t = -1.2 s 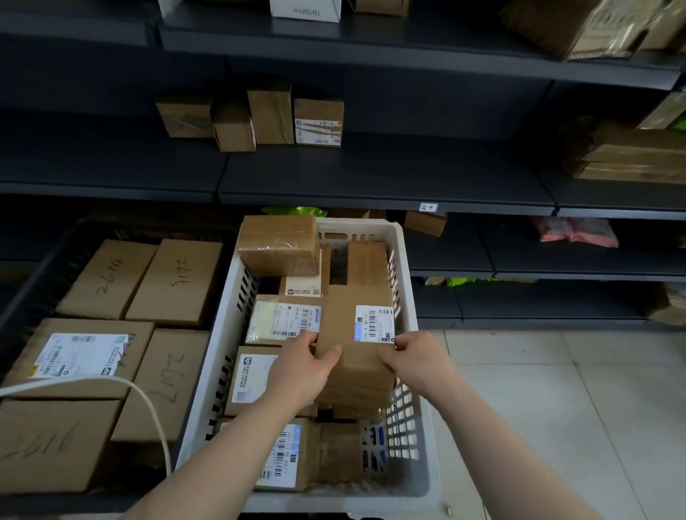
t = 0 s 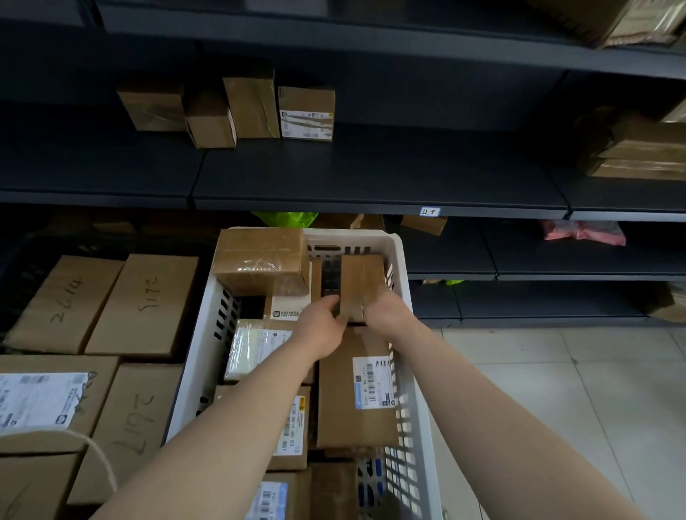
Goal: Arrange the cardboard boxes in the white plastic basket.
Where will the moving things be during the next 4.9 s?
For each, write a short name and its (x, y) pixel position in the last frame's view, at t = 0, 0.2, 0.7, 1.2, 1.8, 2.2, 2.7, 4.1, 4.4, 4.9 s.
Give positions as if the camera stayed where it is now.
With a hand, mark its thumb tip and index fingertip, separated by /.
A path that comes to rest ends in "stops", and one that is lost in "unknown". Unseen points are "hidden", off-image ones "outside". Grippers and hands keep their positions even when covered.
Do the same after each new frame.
small cardboard box with white-and-yellow label: (362, 282) (359, 278) (353, 280) (347, 277) (355, 288) (355, 297) (358, 287) stops
cardboard box wrapped in shiny tape: (262, 261) (262, 261) (262, 261) (262, 261) (262, 261) (262, 261) (263, 260) (356, 446) (358, 499) (360, 484)
left hand: (345, 312)/(339, 293) (345, 306)/(346, 293) (366, 311)/(329, 281) (357, 292)/(315, 277) (335, 309)/(339, 300) (331, 299)/(322, 288) (232, 258)/(210, 249) (284, 431)/(287, 424) (300, 489)/(301, 461) (312, 503)/(314, 476)
right hand: (367, 311)/(368, 302) (360, 305)/(358, 306) (370, 311)/(361, 295) (374, 307)/(370, 305) (376, 307)/(370, 307) (362, 296)/(371, 286) (297, 248)/(297, 243) (416, 475)/(420, 440) outside/(415, 471) (422, 511)/(415, 510)

